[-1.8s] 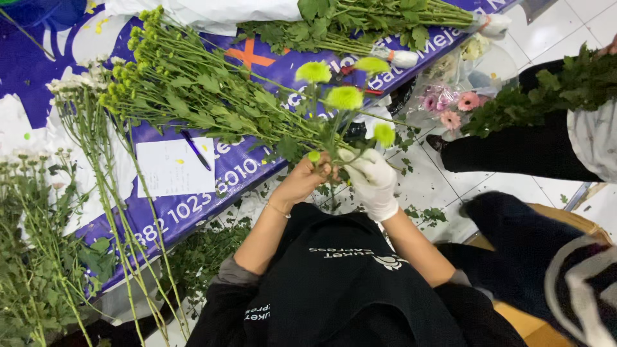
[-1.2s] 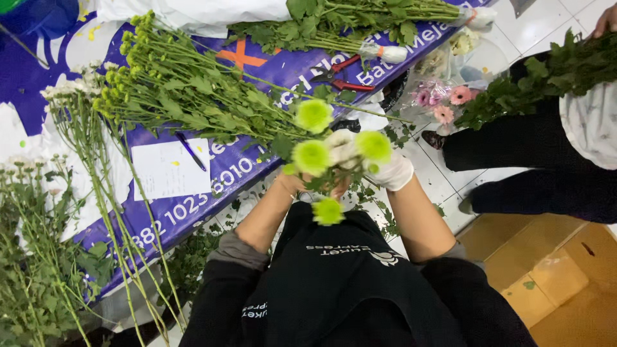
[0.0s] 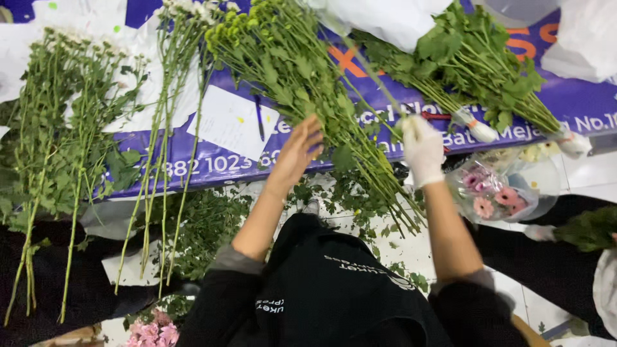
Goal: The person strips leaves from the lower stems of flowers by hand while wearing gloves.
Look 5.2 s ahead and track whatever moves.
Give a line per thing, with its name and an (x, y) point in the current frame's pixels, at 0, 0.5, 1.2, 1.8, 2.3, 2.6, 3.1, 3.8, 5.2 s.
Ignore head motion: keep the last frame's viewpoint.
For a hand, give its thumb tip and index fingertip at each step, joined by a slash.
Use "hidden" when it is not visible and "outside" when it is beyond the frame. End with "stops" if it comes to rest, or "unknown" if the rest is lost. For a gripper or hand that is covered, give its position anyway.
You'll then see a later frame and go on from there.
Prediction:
green chrysanthemum stem: (378, 85) (456, 205) stops
green chrysanthemum stem: hidden (309, 87) (344, 120) (347, 220) (380, 231) (425, 240) (406, 223) (433, 230) (306, 216)
left hand: (309, 125)/(318, 116) (287, 173)/(295, 165) (279, 166)/(289, 155) (345, 251)/(344, 225) (394, 265)/(387, 253) (427, 280)/(419, 269) (427, 259)/(426, 251) (454, 288)/(455, 282) (354, 292)/(353, 307)
right hand: (398, 123)/(396, 124) (337, 141)/(340, 143) (380, 179)/(373, 176) (374, 283)/(374, 284) (400, 310)/(453, 277) (437, 303)/(445, 301) (446, 305)/(439, 300) (452, 293)/(458, 281) (383, 281)/(385, 272)

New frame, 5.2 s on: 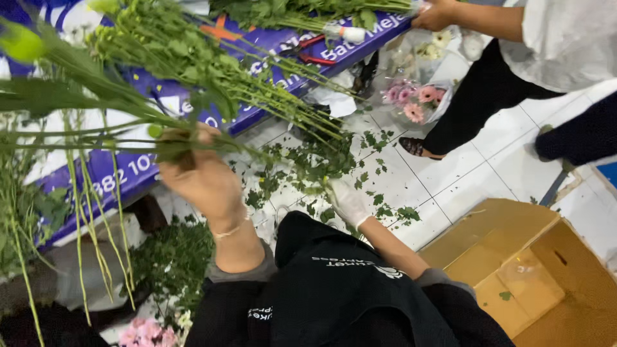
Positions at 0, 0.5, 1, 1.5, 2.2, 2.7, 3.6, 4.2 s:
green chrysanthemum stem: (178, 125) (245, 105) (251, 106) (311, 104) (314, 105) (330, 122) (332, 122) (327, 131)
left hand: (199, 132)/(196, 138) (288, 140)/(278, 128) (285, 136)/(279, 130) (318, 155)/(297, 120) (317, 153)/(329, 159) (325, 167)/(340, 170) (331, 165)/(342, 183) (333, 175)/(326, 190)
right hand: (319, 189)/(319, 181) (314, 154)/(321, 106) (318, 157)/(309, 136) (311, 143)/(304, 139) (341, 141)/(366, 104) (323, 154)/(327, 147) (337, 126)/(341, 116) (399, 78)/(411, 27)

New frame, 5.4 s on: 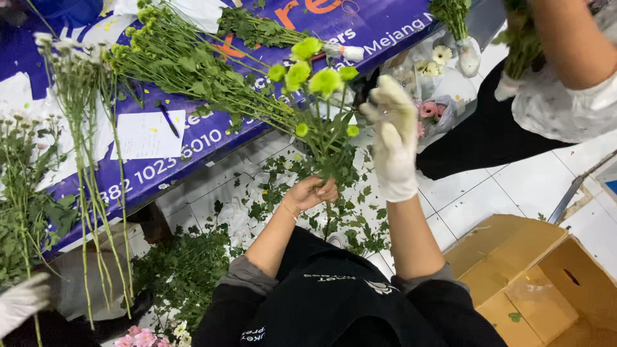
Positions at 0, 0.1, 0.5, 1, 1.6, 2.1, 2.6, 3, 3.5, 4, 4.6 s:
green chrysanthemum stem: (321, 140) (326, 142) (305, 124) (332, 163) (330, 152) (297, 132) (236, 96) (245, 45) (256, 52) stops
left hand: (327, 180)/(323, 195) (331, 180)/(325, 197) (317, 162)/(317, 180) (328, 187)/(322, 203) (322, 166)/(326, 181) (306, 154)/(312, 169) (211, 130)/(208, 123) (215, 166)/(220, 159) (204, 127)/(209, 119) (192, 33)/(197, 45) (205, 64)/(211, 57)
right hand: (373, 129)/(377, 95) (339, 134)/(353, 102) (337, 137)/(351, 132) (343, 173)/(341, 160) (343, 164)/(346, 138) (327, 180)/(324, 173) (319, 159)/(313, 157) (275, 68)/(269, 34) (256, 98)/(250, 88) (239, 87)/(240, 82) (531, 3)/outside

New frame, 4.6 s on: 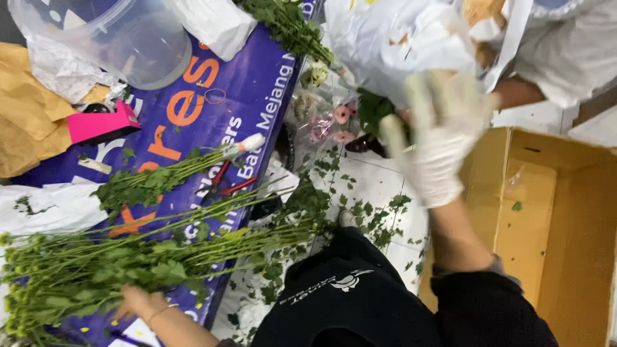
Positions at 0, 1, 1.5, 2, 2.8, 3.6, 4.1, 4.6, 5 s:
green chrysanthemum stem: hidden hidden hidden hidden hidden hidden hidden (111, 283) (91, 286)
left hand: (121, 277)/(120, 259) (368, 60)/(363, 41) (369, 75)/(381, 63) (379, 16)/(395, 2) (398, 127)/(411, 101) (230, 266)/(223, 280) (218, 243)/(225, 248) (162, 295)/(170, 285) (10, 338)/(35, 321)
right hand: (398, 110)/(417, 89) (425, 124)/(424, 127) (437, 121)/(435, 128) (427, 111)/(429, 108) (451, 65)/(439, 63) (396, 94)/(344, 92) (225, 252)/(215, 208) (218, 271)/(219, 264) (217, 281)/(217, 271)

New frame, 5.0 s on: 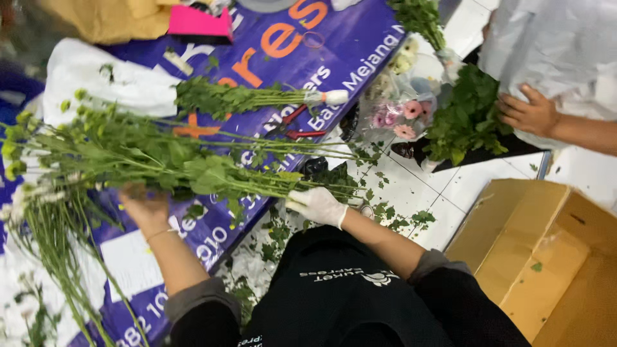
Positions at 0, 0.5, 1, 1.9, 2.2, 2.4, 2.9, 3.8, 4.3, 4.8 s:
green chrysanthemum stem: (178, 166) (217, 105) (304, 89) (368, 91) (351, 109) (376, 118) (433, 115) (430, 130) (378, 137) (418, 142)
left hand: (103, 181)/(121, 176) (133, 106)/(142, 82) (283, 89)/(276, 86) (65, 99)/(4, 143) (348, 128)/(348, 121) (387, 140)/(384, 128) (451, 139)/(441, 136) (452, 150)/(440, 153) (437, 148)/(423, 144) (454, 161)/(443, 164)
right hand: (282, 209)/(283, 201) (337, 229)/(335, 223) (380, 205)/(380, 193) (407, 206)/(399, 207) (401, 218)/(396, 213) (411, 222)/(403, 215) (447, 215)/(455, 184) (448, 173)/(453, 167) (447, 189)/(444, 186) (447, 168)/(436, 171)

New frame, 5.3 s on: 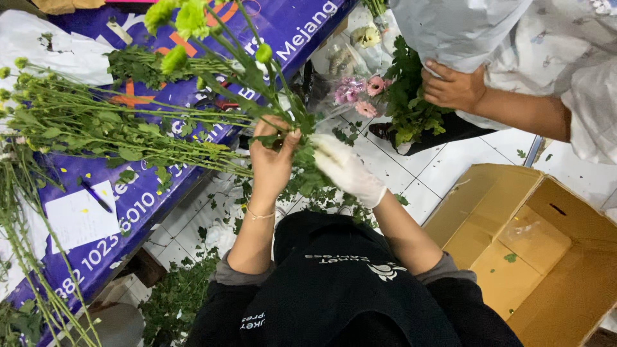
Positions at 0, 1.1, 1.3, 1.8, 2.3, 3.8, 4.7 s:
green chrysanthemum stem: (275, 111) (263, 125) (270, 124) (258, 123) (258, 133) (273, 117) (324, 128)
left hand: (296, 130)/(291, 134) (281, 150)/(276, 149) (276, 148)/(280, 145) (274, 150)/(277, 155) (273, 148)/(274, 144) (278, 151)/(279, 145) (325, 152)/(322, 142)
right hand: (314, 155)/(305, 144) (289, 178)/(300, 147) (297, 172)/(288, 165) (286, 174)/(285, 173) (286, 180)/(297, 127) (311, 169)/(308, 157) (328, 164)/(342, 136)

